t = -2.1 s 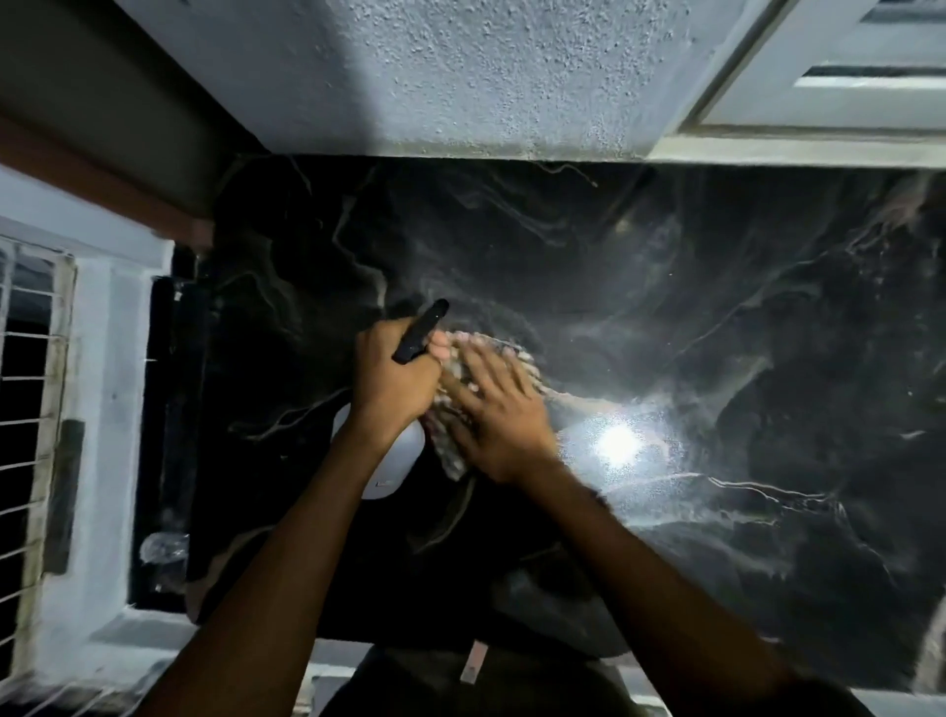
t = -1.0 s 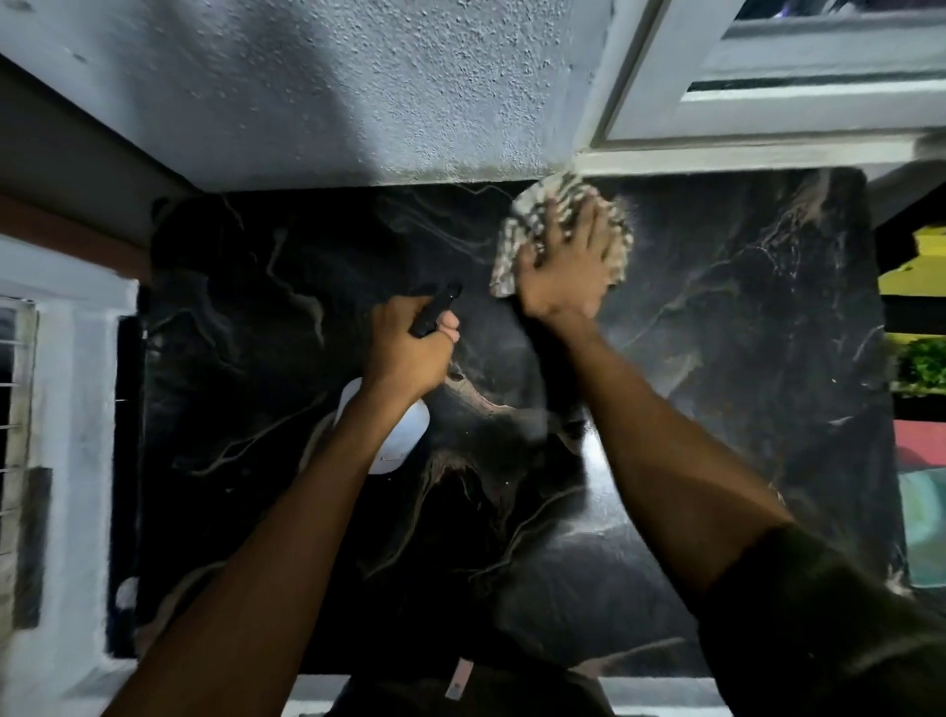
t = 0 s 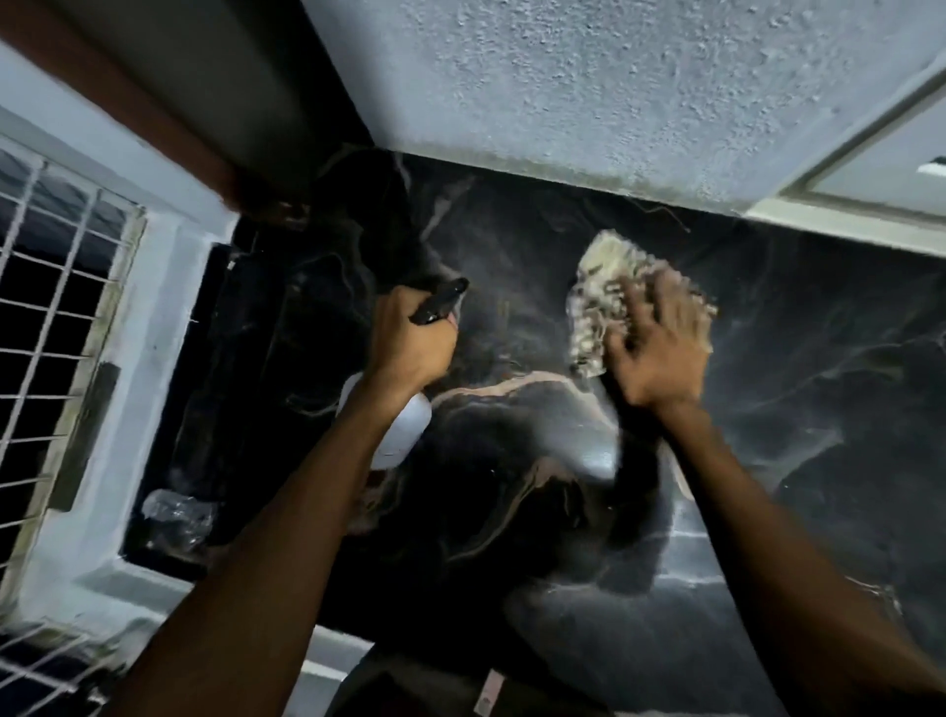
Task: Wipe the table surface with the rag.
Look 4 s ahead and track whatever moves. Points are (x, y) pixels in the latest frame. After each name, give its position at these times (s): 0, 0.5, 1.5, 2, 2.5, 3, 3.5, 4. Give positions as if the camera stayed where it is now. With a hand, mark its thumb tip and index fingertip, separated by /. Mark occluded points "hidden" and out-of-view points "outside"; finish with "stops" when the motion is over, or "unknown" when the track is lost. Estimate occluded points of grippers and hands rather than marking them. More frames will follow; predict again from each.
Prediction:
striped checkered rag: (628, 299) (535, 233) (321, 406) (366, 434) (568, 421) (738, 447) (750, 503) (602, 471)
white spray bottle with black nozzle: (396, 392) (255, 380) (212, 413) (255, 454) (381, 495) (470, 523) (499, 506) (493, 528)
left hand: (441, 316)/(445, 336) (297, 310)/(317, 312) (250, 341)/(269, 341) (302, 382)/(318, 381) (435, 440)/(455, 440) (542, 476)/(555, 483) (565, 457)/(585, 465) (556, 467)/(577, 480)
right hand: (613, 329)/(632, 283) (497, 229)/(545, 203) (310, 429)/(295, 387) (329, 452)/(331, 407) (531, 448)/(560, 404) (680, 436)/(734, 409) (713, 509)/(744, 467) (558, 485)/(575, 433)

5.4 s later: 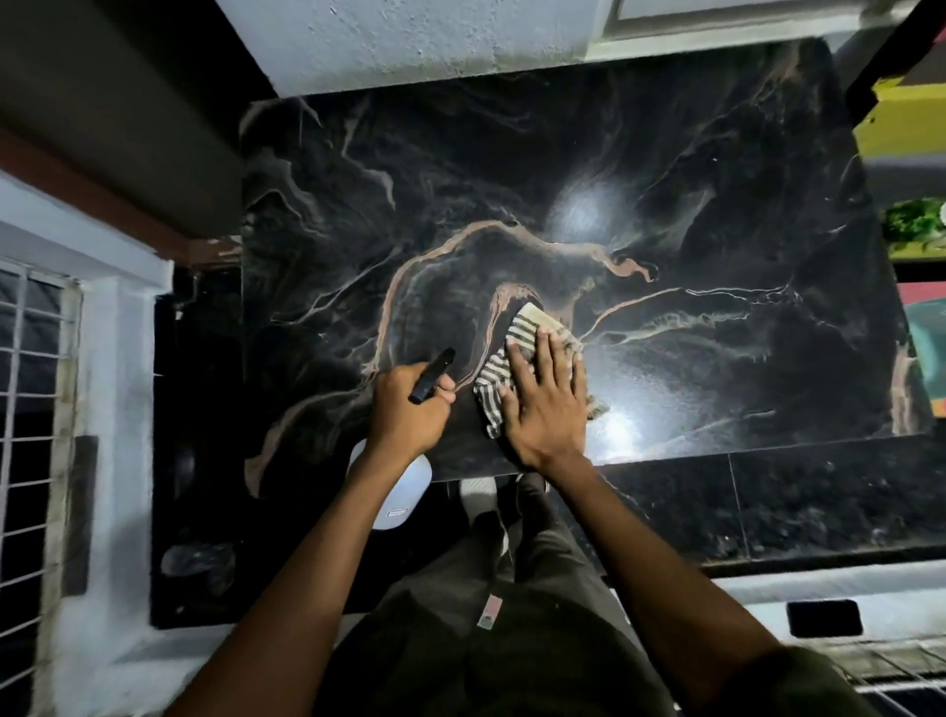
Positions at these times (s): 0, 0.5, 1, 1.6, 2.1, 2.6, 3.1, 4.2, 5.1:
striped checkered rag: (526, 367) (587, 409) (606, 379) (702, 258) (707, 177) (806, 171) (682, 221) (622, 337) (814, 526)
white spray bottle with black nozzle: (398, 457) (409, 436) (522, 376) (627, 301) (618, 279) (597, 261) (563, 253) (552, 369) (671, 512)
left hand: (438, 398)/(453, 386) (449, 381)/(466, 376) (559, 325)/(571, 326) (673, 248)/(670, 257) (650, 228)/(655, 237) (619, 216)/(645, 203) (587, 202)/(598, 195) (580, 302)/(587, 308) (737, 464)/(757, 469)
right hand: (507, 384)/(517, 340) (569, 428)/(577, 382) (594, 399)/(592, 356) (677, 280)/(680, 240) (680, 181)/(690, 158) (773, 165)/(798, 146) (664, 242)/(664, 202) (616, 362)/(602, 325) (832, 518)/(811, 503)

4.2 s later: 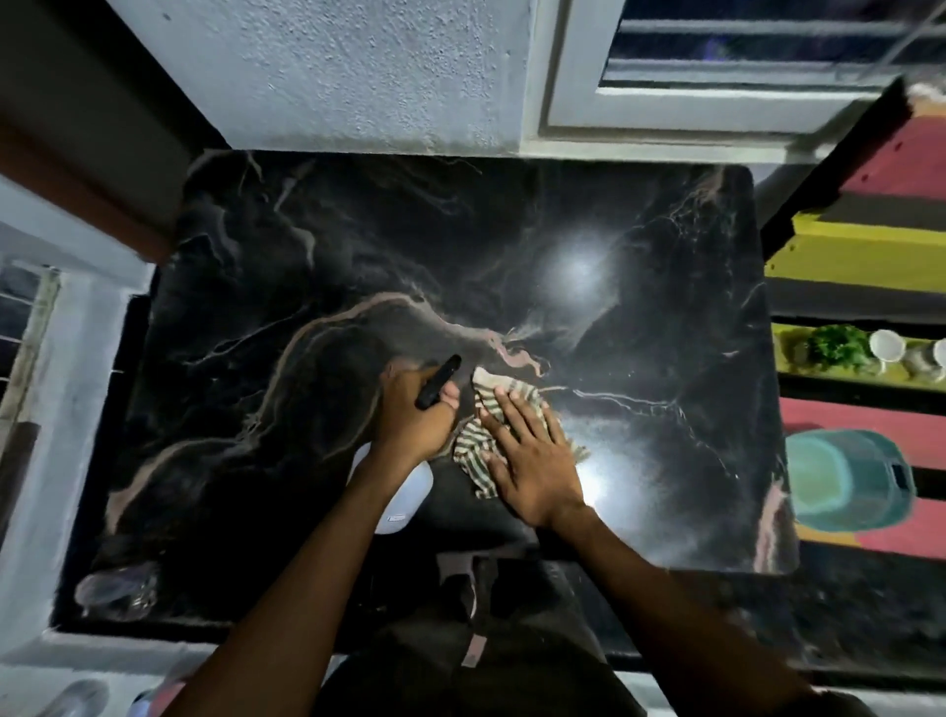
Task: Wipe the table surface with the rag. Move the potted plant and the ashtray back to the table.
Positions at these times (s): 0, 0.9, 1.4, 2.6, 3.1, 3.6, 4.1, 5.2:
striped checkered rag: (503, 429) (623, 651) outside outside (892, 478) (827, 476) (827, 469) (836, 493)
white spray bottle with black nozzle: (401, 460) (478, 615) (647, 693) (896, 562) (876, 490) (828, 483) (814, 484) (810, 489)
teal plastic basket: (847, 479) (847, 479) (847, 479) (847, 479) (847, 479) (847, 479) (847, 479) (814, 493)
left hand: (441, 397)/(452, 402) (552, 594)/(570, 603) (756, 704)/outside outside (917, 497)/(913, 456) (861, 494)/(839, 441) (826, 494)/(816, 452) (804, 499)/(793, 477)
right hand: (490, 455)/(487, 413) (646, 668)/(629, 647) outside/(802, 712) outside (932, 487)/(933, 476) (856, 482)/(857, 461) (859, 492)/(869, 469) (903, 523)/(905, 513)

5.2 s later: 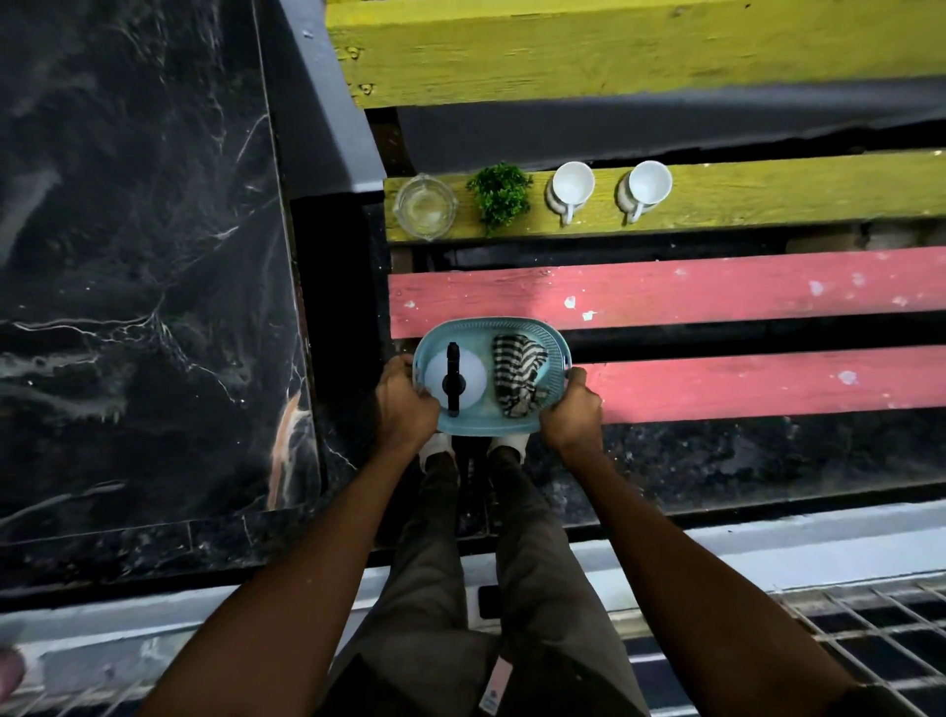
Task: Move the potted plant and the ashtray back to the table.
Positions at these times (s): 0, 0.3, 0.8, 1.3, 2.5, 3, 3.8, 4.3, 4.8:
small green potted plant: (500, 195) (500, 195) (500, 195) (500, 195) (496, 191) (457, 128) outside outside outside
clear glass ashtray: (424, 207) (424, 207) (424, 207) (424, 207) (428, 228) (405, 229) outside outside outside
left hand: (430, 392)/(421, 368) (434, 391)/(421, 366) (407, 358)/(411, 337) (416, 280)/(414, 260) (414, 245)/(407, 250) (384, 249)/(371, 251) outside outside outside
right hand: (549, 397)/(562, 384) (554, 396)/(561, 380) (546, 340)/(569, 319) (503, 241)/(532, 193) (483, 204)/(497, 169) (444, 153)/(455, 96) outside outside outside

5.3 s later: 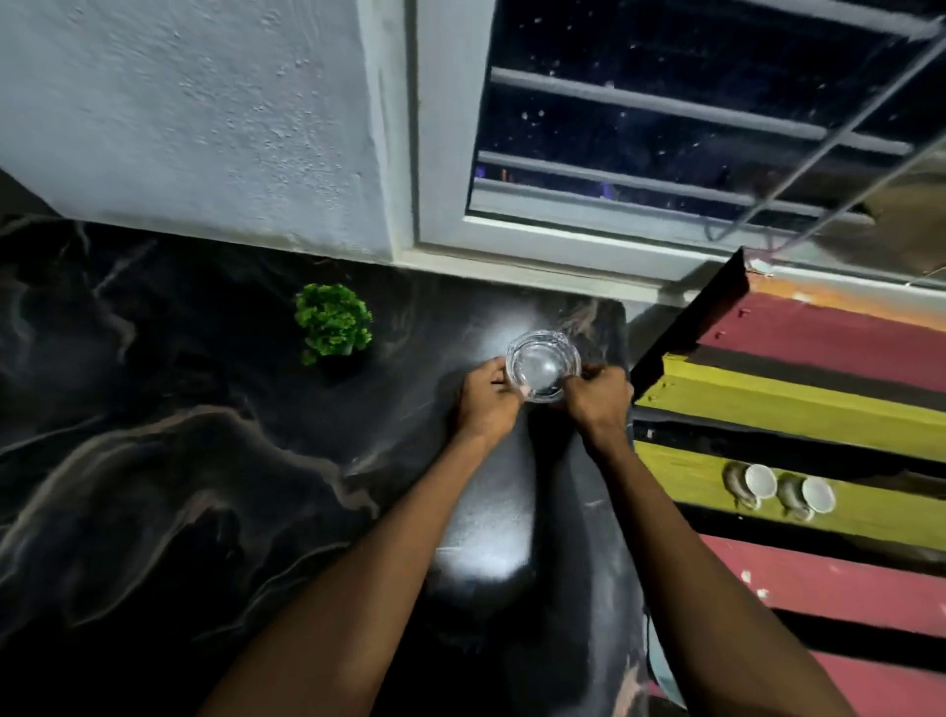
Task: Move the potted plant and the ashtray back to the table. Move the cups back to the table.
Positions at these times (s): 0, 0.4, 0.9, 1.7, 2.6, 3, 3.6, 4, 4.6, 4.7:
small green potted plant: (333, 321) (333, 321) (333, 321) (333, 321) (333, 282) stops
clear glass ashtray: (541, 365) (567, 340) stops
left hand: (525, 396)/(521, 372) (546, 366)/(546, 340) (563, 375)/(535, 339) (324, 377)/(295, 355) (322, 322)/(324, 314) (311, 399)/(321, 372) (674, 638)/(669, 597) (923, 715)/(905, 670) (816, 538)/(785, 478) (811, 527)/(780, 465)
right hand: (571, 383)/(564, 382) (592, 357)/(590, 357) (590, 361)/(600, 371) (376, 372)/(388, 324) (339, 324)/(352, 300) (376, 378)/(379, 349) (688, 631)/(674, 595) outside (902, 554)/(912, 523) (870, 530)/(885, 499)

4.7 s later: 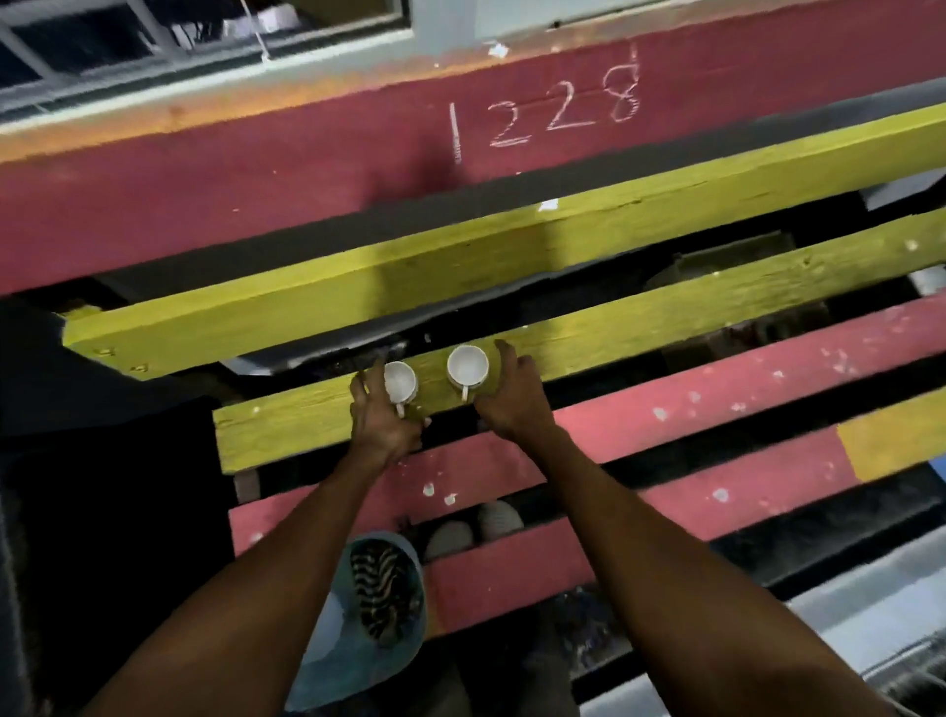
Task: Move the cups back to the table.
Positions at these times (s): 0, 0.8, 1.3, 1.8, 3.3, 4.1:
small white cup: (398, 383) (393, 467) outside hidden outside outside
small white cup: (469, 367) (460, 426) outside outside outside outside
left hand: (429, 421)/(385, 362) (427, 487)/(388, 450) outside unknown
right hand: (475, 399)/(502, 347) (446, 471)/(459, 411) outside unknown

